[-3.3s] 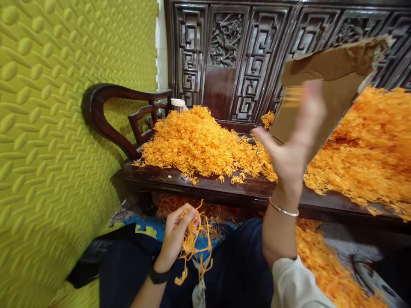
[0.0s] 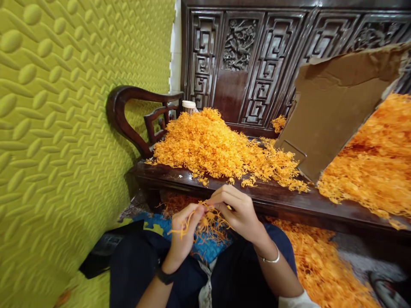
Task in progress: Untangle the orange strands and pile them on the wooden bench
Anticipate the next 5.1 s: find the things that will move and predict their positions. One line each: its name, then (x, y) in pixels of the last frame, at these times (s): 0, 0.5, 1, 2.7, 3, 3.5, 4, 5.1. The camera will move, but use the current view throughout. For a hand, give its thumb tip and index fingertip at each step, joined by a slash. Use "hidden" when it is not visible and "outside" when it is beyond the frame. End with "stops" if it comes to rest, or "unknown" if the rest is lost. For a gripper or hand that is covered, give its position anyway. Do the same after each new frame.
tangled bunch of orange strands: (204, 221) (198, 245) (179, 203) (188, 210) (184, 205) (184, 209) (186, 200) (189, 200)
left hand: (202, 209)/(208, 214) (178, 230)/(184, 252) (164, 199)/(174, 197) (182, 199)/(186, 197) (178, 195)/(182, 193) (181, 193)/(184, 191) (179, 190)/(182, 188) (181, 192)/(186, 192)

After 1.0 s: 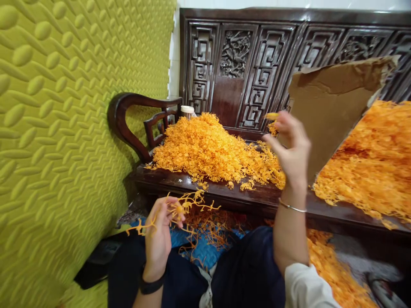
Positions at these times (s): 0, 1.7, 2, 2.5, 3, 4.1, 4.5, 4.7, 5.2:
tangled bunch of orange strands: (180, 208) (189, 215) (185, 210) (185, 214) (187, 205) (190, 205) (190, 207) (192, 207) (193, 209)
left hand: (166, 204)/(175, 202) (183, 204)/(187, 202) (179, 200)/(183, 197) (182, 198)/(184, 196) (180, 195)/(182, 193) (182, 197)/(186, 197) (186, 200)/(191, 203) (188, 204)/(193, 208) (188, 207)/(192, 214)
right hand: (255, 145)/(261, 123) (238, 142)/(240, 130) (225, 175)/(223, 172) (201, 210)/(197, 198) (205, 198)/(199, 190) (207, 191)/(201, 191) (208, 184)/(205, 185) (208, 184)/(205, 186) (210, 189)/(205, 187)

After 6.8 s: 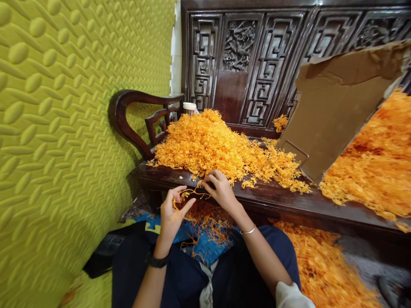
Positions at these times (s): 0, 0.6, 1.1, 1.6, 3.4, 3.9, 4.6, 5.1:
tangled bunch of orange strands: (184, 200) (184, 204) (195, 218) (202, 230) hidden hidden (171, 206) (166, 217)
left hand: (193, 199)/(182, 200) (193, 201)/(178, 203) (206, 209)/(204, 219) (206, 222)/(205, 237) unknown
right hand: (204, 183)/(205, 183) (204, 186)/(203, 186) (209, 194)/(210, 186) (213, 199)/(222, 195) (224, 129)/(215, 123) (230, 125)/(235, 118) (238, 121)/(243, 121) (203, 152)/(202, 141)

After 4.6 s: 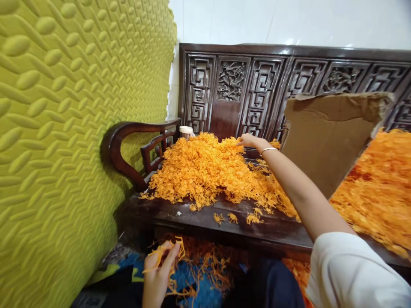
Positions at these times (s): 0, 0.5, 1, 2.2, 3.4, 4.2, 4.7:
tangled bunch of orange strands: (168, 255) (163, 275) (157, 268) (171, 270) (196, 277) (179, 262) (180, 276)
left hand: (177, 246)/(174, 258) (173, 259)/(171, 272) (167, 255)/(167, 265) (181, 261)/(181, 268) (195, 255)/(201, 245) (190, 257)/(183, 246) (190, 260)/(189, 263)
right hand: (235, 146)/(240, 146) (203, 183)/(201, 169) (205, 210)/(192, 204) (224, 205)/(216, 198) (223, 232)/(209, 232) (199, 253)/(195, 248) (204, 249)/(203, 250)

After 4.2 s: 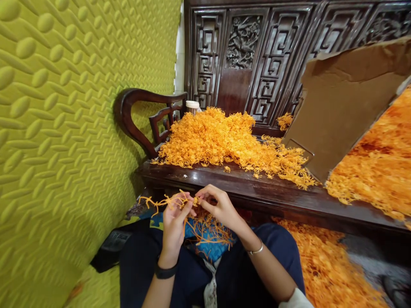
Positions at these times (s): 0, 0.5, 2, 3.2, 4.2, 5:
tangled bunch of orange strands: (183, 205) (183, 213) (192, 204) (186, 242) (191, 241) hidden
tangled clump of orange strands with tufts: hidden hidden hidden (291, 140) (299, 128) (308, 119)
left hand: (192, 201)/(187, 196) (191, 203)/(191, 206) (181, 194)/(191, 186) (180, 244)/(182, 221) (182, 247)/(181, 226) (188, 246)/(183, 229)
right hand: (199, 201)/(197, 198) (204, 197)/(203, 198) (228, 199)/(223, 190) (304, 115)/(299, 114) (349, 65)/(349, 59) (351, 54)/(349, 51)

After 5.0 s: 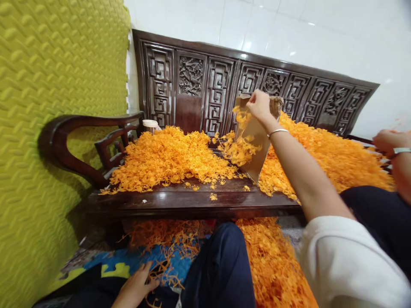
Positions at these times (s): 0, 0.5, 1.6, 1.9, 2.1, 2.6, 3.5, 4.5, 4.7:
tangled clump of orange strands with tufts: (240, 141) (239, 138) (246, 122) (247, 117) (248, 113) (262, 83) (223, 126) (153, 229) (156, 239)
left hand: (154, 281)/(148, 262) (153, 275)/(146, 259) (233, 162)/(227, 156) (228, 161)/(226, 161) (228, 160)/(226, 161) (231, 171)/(228, 167) (166, 149)/(184, 146) (163, 223)/(161, 214) (161, 230)/(159, 224)
right hand: (253, 103)/(252, 101) (257, 93)/(252, 89) (276, 72)/(282, 69) (279, 64)/(287, 59) (284, 45)/(292, 40) (301, 19)/(315, 2) (248, 119)/(251, 114) (167, 221)/(170, 211) (167, 233)/(170, 222)

